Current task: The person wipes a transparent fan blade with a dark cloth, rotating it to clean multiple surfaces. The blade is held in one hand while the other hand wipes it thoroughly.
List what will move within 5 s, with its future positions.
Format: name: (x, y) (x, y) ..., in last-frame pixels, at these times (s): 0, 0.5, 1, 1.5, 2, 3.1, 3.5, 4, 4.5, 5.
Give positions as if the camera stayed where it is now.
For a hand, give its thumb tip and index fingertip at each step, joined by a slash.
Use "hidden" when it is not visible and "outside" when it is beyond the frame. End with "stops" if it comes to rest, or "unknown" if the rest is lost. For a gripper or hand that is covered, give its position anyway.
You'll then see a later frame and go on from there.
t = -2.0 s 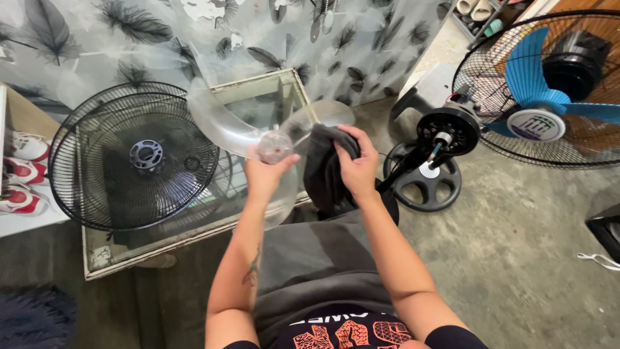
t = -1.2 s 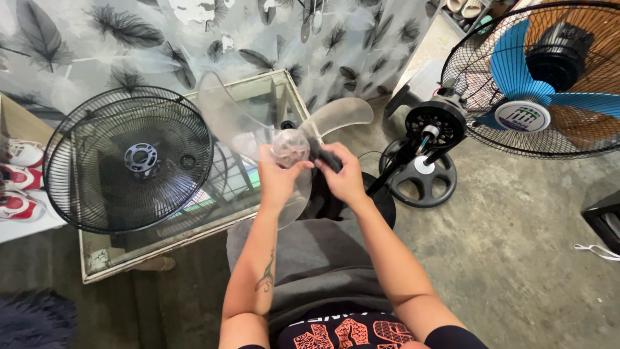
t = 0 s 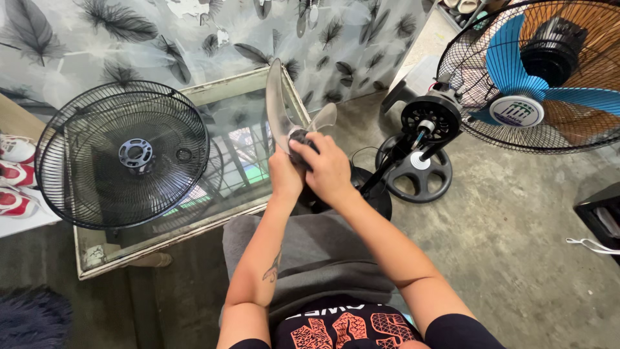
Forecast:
transparent fan blade: (294, 134) (295, 135) (298, 138) (295, 131) (297, 136) (300, 134) (294, 134) (291, 137) (282, 130) (289, 128)
dark cloth: (303, 150) (303, 153) (336, 155) (300, 152) (328, 162) (312, 147) (329, 170) (327, 158) (324, 163) (309, 155)
left hand: (297, 146)/(293, 135) (302, 143)/(297, 137) (313, 158)/(290, 128) (266, 132)/(280, 114) (272, 138)/(283, 117) (281, 138)/(289, 118) (297, 131)/(298, 124) (277, 130)/(287, 120) (274, 129)/(280, 119) (280, 128)/(286, 122)
right hand: (308, 165)/(293, 144) (309, 169)/(293, 147) (335, 139)/(330, 116) (298, 175)/(292, 152) (332, 138)/(333, 126) (315, 165)/(304, 149) (332, 153)/(338, 137) (323, 145)/(325, 138) (336, 134)/(338, 135) (308, 151)/(317, 139)

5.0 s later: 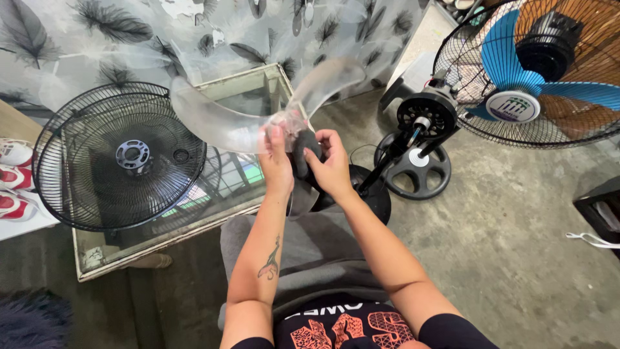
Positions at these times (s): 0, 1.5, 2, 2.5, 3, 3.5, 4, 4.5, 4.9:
transparent fan blade: (285, 128) (287, 121) (257, 101) (231, 101) (289, 149) (306, 160) (309, 156) (299, 158) (316, 171)
dark cloth: (305, 155) (308, 160) (307, 177) (306, 178) (351, 132) (342, 138) (330, 133) (316, 147) (326, 126)
left hand: (276, 128)/(282, 122) (277, 120)/(283, 110) (242, 105)/(250, 96) (213, 112)/(223, 92) (305, 142)/(301, 136) (304, 133)/(307, 133) (305, 128)/(307, 128) (291, 126)/(296, 125) (305, 137)/(306, 139)
right hand: (305, 151)/(314, 138) (306, 148)/(313, 144) (310, 161)/(315, 158) (311, 164)/(317, 159) (356, 124)/(356, 112) (368, 109)/(370, 102) (331, 127)/(341, 117) (309, 149)/(316, 138) (328, 121)/(342, 111)

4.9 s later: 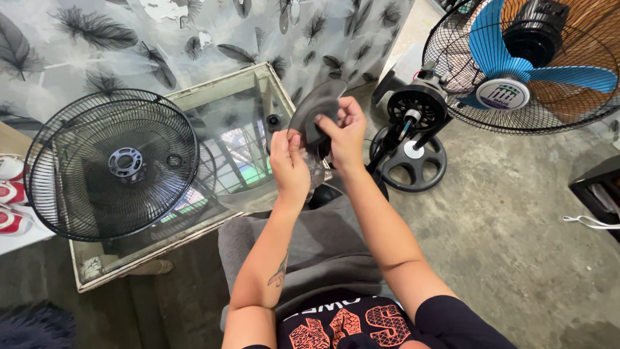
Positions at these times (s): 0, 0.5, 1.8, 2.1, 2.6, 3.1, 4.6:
transparent fan blade: (308, 167) (309, 174) (303, 173) (292, 170) (301, 176) (312, 188) (310, 184)
dark cloth: (316, 121) (319, 121) (314, 118) (292, 139) (302, 139) (317, 126) (320, 128)
left hand: (295, 134)/(297, 135) (297, 140)/(300, 143) (286, 141)/(291, 133) (261, 147)/(281, 130) (277, 141)/(287, 137) (294, 152)/(298, 156) (288, 147)/(289, 151)
right hand: (318, 117)/(331, 106) (341, 99)/(349, 96) (317, 127)/(327, 102) (299, 152)/(282, 133) (308, 148)/(291, 136) (330, 104)/(336, 86) (316, 116)/(327, 109)

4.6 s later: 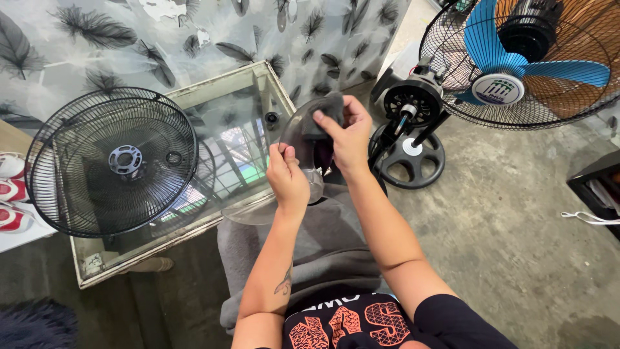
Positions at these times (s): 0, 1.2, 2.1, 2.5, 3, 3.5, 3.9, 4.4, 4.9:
transparent fan blade: (310, 182) (306, 181) (296, 178) (285, 181) (272, 174) (271, 172) (253, 168) (244, 168) (265, 143)
dark cloth: (320, 126) (313, 145) (305, 157) (308, 172) (308, 170) (298, 181) (310, 177) (326, 171) (345, 127)
left hand: (288, 145)/(289, 149) (285, 145)/(285, 148) (278, 141)/(280, 145) (262, 135)/(267, 140) (246, 126)/(250, 132) (238, 124)/(245, 132) (210, 129)/(217, 137) (183, 144)/(191, 143) (253, 146)/(242, 127)
right hand: (316, 114)/(327, 107) (305, 143)/(315, 133) (292, 157)/(295, 141) (300, 173)/(296, 164) (314, 166)/(305, 158) (298, 179)/(299, 162) (313, 173)/(316, 162) (333, 158)/(336, 149) (357, 103)/(368, 99)

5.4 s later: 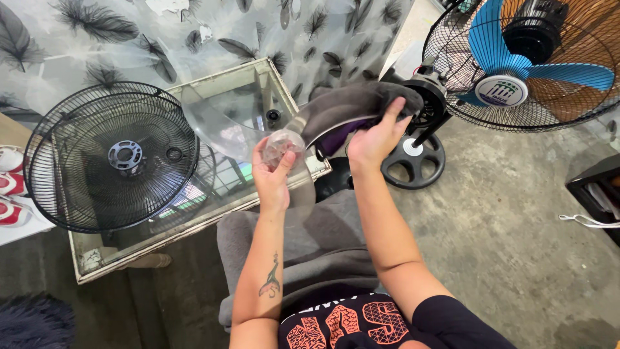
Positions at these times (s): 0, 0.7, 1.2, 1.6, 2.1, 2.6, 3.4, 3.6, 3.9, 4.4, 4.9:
transparent fan blade: (284, 150) (280, 137) (285, 144) (288, 159) (276, 168) (281, 162) (288, 160) (291, 160) (294, 165) (295, 168) (288, 159)
dark cloth: (351, 111) (316, 115) (314, 120) (329, 117) (361, 106) (338, 111) (330, 116) (333, 118) (335, 114) (354, 131) (347, 126)
left hand: (290, 153)/(271, 136) (290, 145)/(263, 128) (296, 154)/(269, 137) (296, 166)/(269, 150) (282, 174)/(259, 161) (287, 169)/(263, 157) (297, 166)/(272, 150) (301, 167)/(276, 151) (302, 171)/(278, 154) (304, 176)/(282, 157) (295, 167)/(270, 150)
right hand: (403, 103)/(407, 91) (316, 137)/(317, 104) (312, 122)/(319, 108) (351, 99)/(359, 90) (399, 87)/(398, 81) (368, 113)/(366, 85) (353, 96)/(351, 86) (366, 94)/(356, 92) (362, 98)/(366, 90) (383, 95)/(378, 94) (369, 114)/(358, 100)

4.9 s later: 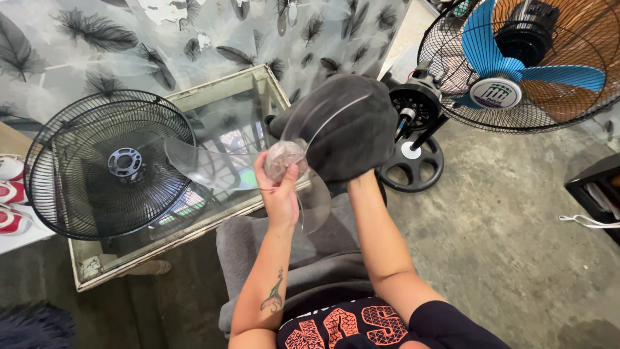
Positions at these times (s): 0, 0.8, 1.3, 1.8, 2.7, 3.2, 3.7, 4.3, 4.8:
transparent fan blade: (286, 160) (296, 162) (299, 168) (297, 166) (287, 164) (260, 163) (266, 168) (281, 166) (281, 174)
dark cloth: (344, 126) (331, 121) (344, 131) (340, 121) (343, 115) (350, 138) (344, 144) (317, 145) (319, 154)
left hand: (292, 168)/(268, 151) (307, 172)/(282, 154) (306, 176)/(283, 161) (308, 174)/(284, 158) (295, 172)/(271, 155) (270, 174)/(250, 151) (277, 182)/(263, 155) (291, 178)/(280, 151) (296, 183)/(283, 162)
right hand: (366, 114)/(354, 100) (333, 119)/(336, 102) (368, 106)/(368, 97) (366, 116)/(359, 106) (358, 110)/(361, 98) (355, 128)/(355, 116) (345, 144)/(342, 137) (317, 160)/(321, 156) (316, 153)/(315, 143)

